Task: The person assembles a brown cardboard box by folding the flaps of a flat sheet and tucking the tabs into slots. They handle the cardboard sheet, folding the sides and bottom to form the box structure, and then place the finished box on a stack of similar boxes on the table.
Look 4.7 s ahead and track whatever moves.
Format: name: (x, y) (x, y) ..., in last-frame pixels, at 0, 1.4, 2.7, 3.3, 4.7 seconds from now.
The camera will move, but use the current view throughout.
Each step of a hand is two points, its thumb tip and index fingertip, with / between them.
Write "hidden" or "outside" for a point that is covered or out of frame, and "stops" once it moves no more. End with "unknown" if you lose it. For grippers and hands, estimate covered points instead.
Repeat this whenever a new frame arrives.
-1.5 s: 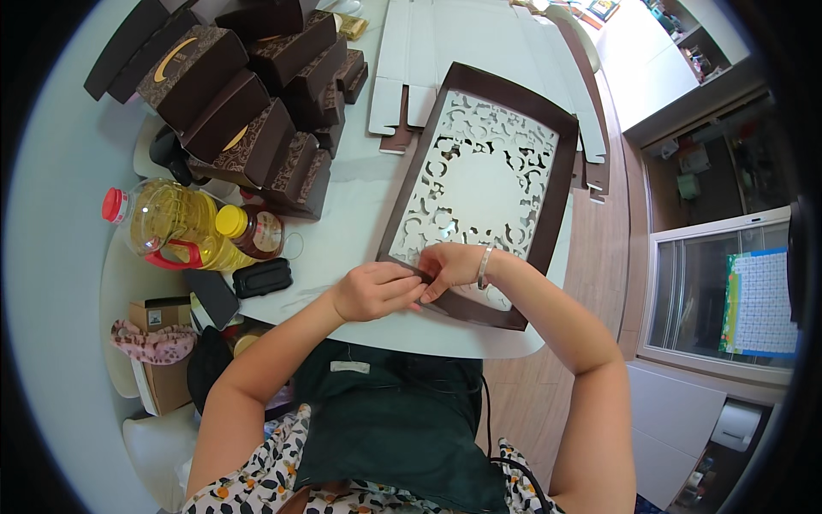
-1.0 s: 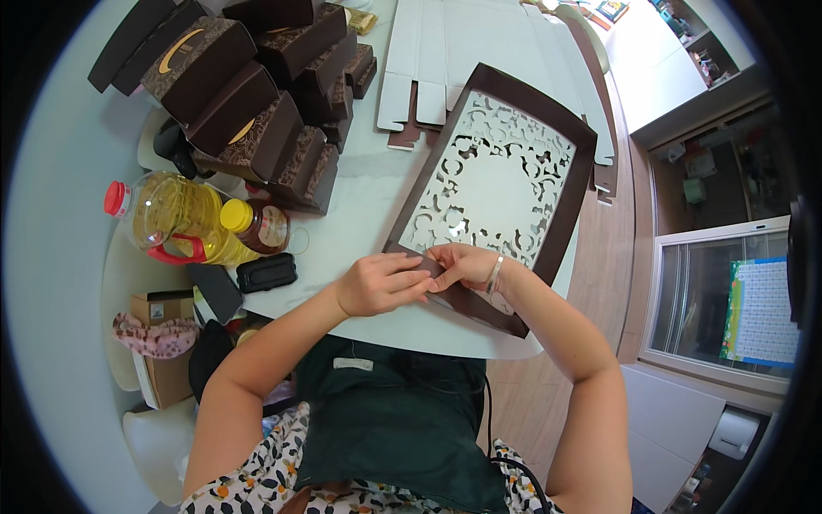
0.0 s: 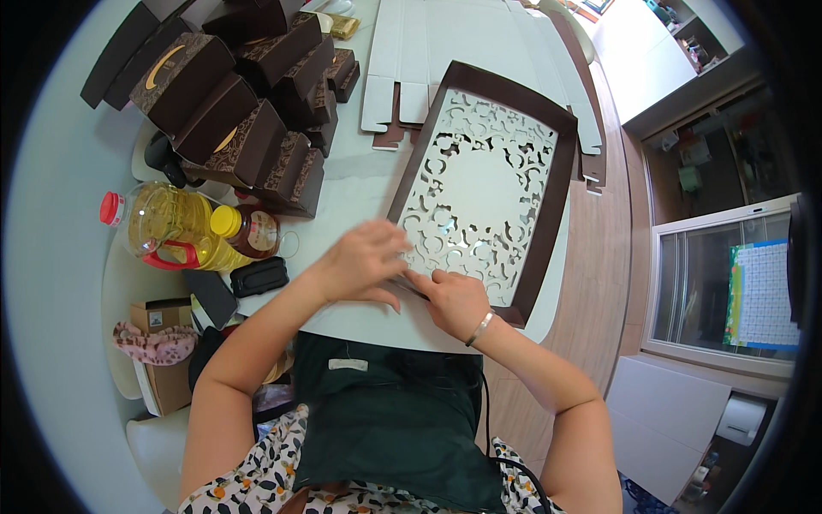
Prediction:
left hand: (404, 278)/(405, 260) (360, 224)/(362, 218) (373, 256)/(369, 232) (371, 257)/(376, 249) (353, 219)/(355, 212)
right hand: (430, 296)/(409, 271) (386, 278)/(361, 255) (385, 233)/(383, 229) (389, 238)/(388, 235) (397, 270)/(395, 260)

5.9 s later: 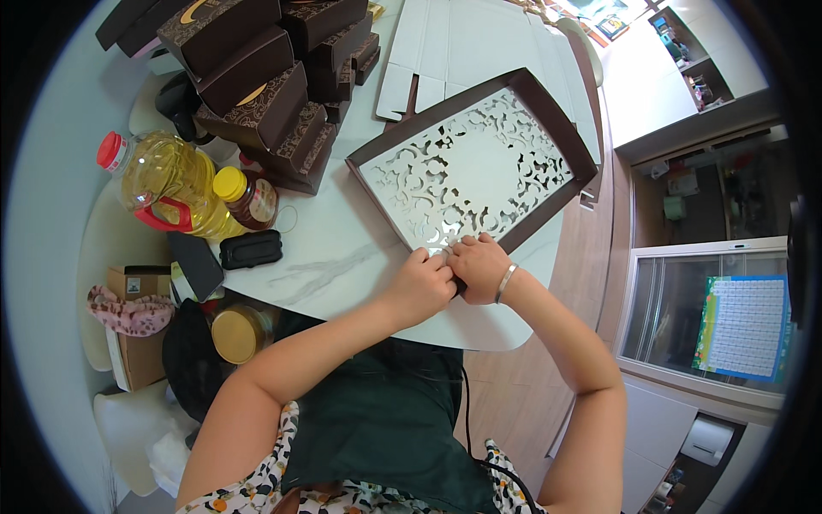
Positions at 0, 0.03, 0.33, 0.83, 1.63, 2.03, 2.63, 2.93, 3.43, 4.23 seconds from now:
brown box lid with white cut-out pattern: (473, 173) (473, 173) (472, 174) (474, 179) (534, 188) hidden hidden outside outside outside
left hand: (443, 295)/(442, 288) (442, 295)/(442, 289) (441, 293)/(436, 290) (428, 287)/(431, 287) (425, 245)/(419, 246) outside unknown
right hand: (468, 286)/(462, 276) (468, 287)/(463, 276) (477, 284)/(469, 277) (493, 267)/(485, 261) (490, 333)/(490, 337) (695, 145)/(733, 121) unknown

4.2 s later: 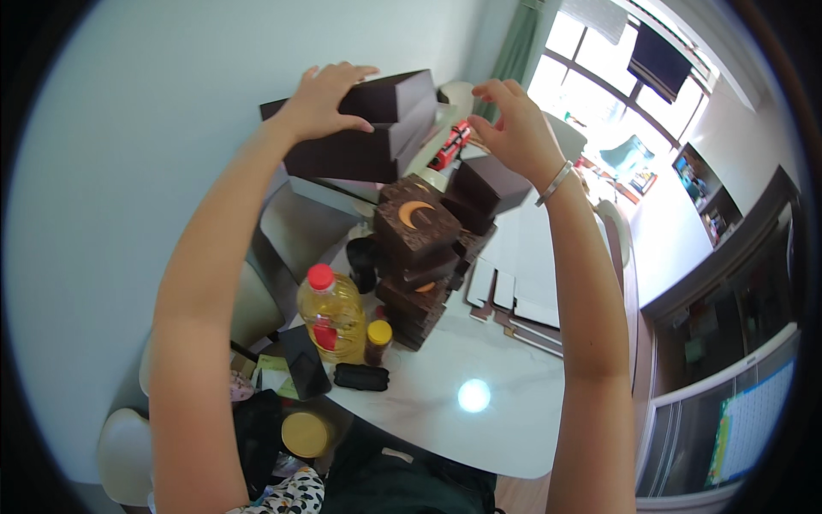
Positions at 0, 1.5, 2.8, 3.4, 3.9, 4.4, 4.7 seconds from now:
brown box lid with white cut-out pattern: (366, 100) (349, 92) stops
white and brown cardboard box sheet: (529, 257) (561, 311) (592, 352) (591, 382) (555, 376) (543, 371) (545, 371)
left hand: (364, 125)/(375, 73) (488, 319)/(468, 296) (547, 326)/(546, 311) (552, 377)/(549, 359) (505, 365)/(507, 353) (499, 373)/(499, 361) (498, 375)/(499, 365)
right hand: (476, 119)/(480, 96) (590, 384)/(590, 381) (604, 447)/(612, 436) (625, 465)/(630, 454) (582, 482)/(573, 485) (632, 296)/(630, 302) (620, 296)/(622, 301)

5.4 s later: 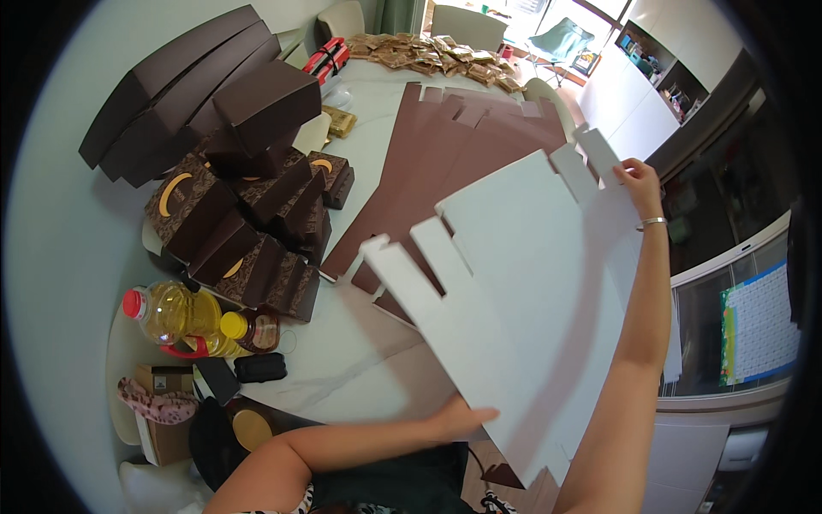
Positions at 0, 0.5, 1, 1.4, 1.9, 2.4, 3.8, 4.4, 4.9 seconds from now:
white and brown cardboard box sheet: (527, 302) (451, 308) (486, 273) (488, 248) (481, 246) (482, 245) (485, 247) (501, 251) (492, 248)
left hand: (494, 411)/(497, 393) (467, 431)/(469, 417) (485, 355)/(490, 347) (477, 352)/(483, 340) (431, 356)/(445, 334) (441, 342)/(445, 318) (435, 342)/(442, 317) (424, 335)/(432, 309) (420, 337)/(430, 312)
right hand: (611, 167)/(615, 169) (446, 175)/(452, 166) (449, 353)/(453, 322) (502, 339)/(495, 325) (496, 346)/(498, 327) (487, 349)/(499, 329) (478, 347)/(482, 325) (465, 337)/(472, 317) (463, 341)/(470, 318)

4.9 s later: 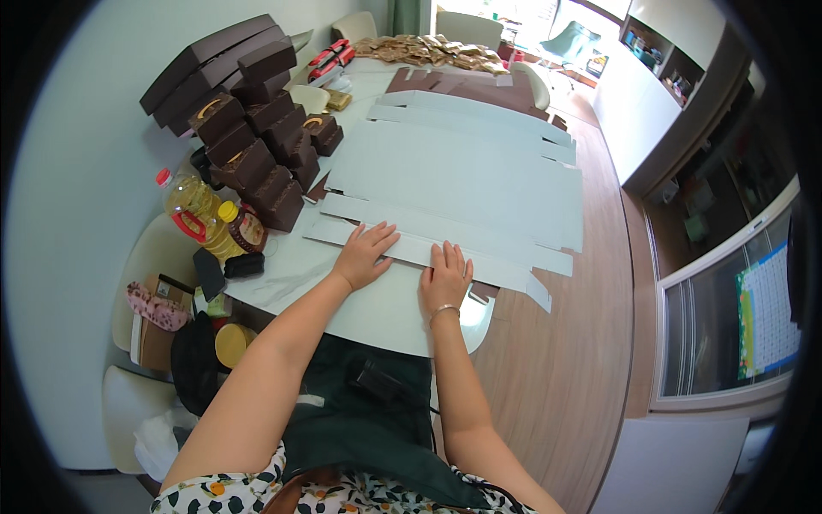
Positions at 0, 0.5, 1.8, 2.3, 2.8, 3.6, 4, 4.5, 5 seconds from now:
white and brown cardboard box sheet: (452, 180) (453, 183) (451, 178) (443, 176) (436, 208) (436, 220) (441, 215) stops
left hand: (389, 261)/(398, 236) (391, 262)/(398, 238) (403, 260)/(405, 235) (402, 256)/(406, 242) (382, 274)/(385, 268) (386, 299)/(382, 293) (402, 274)/(384, 275) (404, 264)/(408, 237) (408, 269)/(415, 241)
right hand: (430, 269)/(436, 247) (434, 270)/(440, 248) (443, 268)/(447, 247) (447, 267)/(447, 248) (422, 286)/(440, 294) (415, 305)/(434, 312) (421, 278)/(442, 294) (424, 276)/(442, 250) (425, 279)/(443, 249)

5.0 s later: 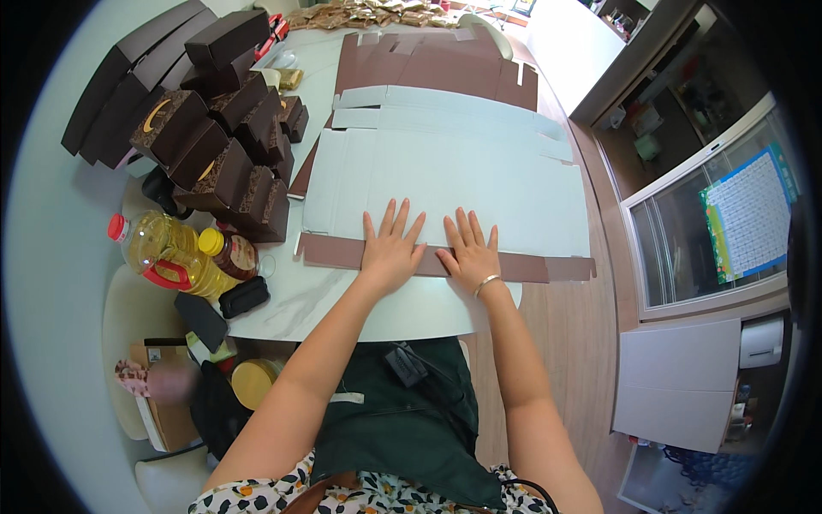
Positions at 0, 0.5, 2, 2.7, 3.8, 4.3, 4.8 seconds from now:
white and brown cardboard box sheet: (446, 180) (453, 182) (453, 191) (449, 192) (486, 209) (518, 170) (436, 166)
left hand: (423, 247)/(423, 215) (426, 279)/(426, 252) (437, 268)/(429, 262) (439, 270)/(442, 269) (434, 176)/(411, 145) (411, 152)/(399, 142) (374, 189)/(364, 175)
right hand: (440, 251)/(449, 217) (447, 267)/(457, 236) (547, 269)/(541, 268) (519, 259)/(512, 258) (538, 267)/(541, 249) (583, 227)/(588, 200) (498, 158)/(495, 150)

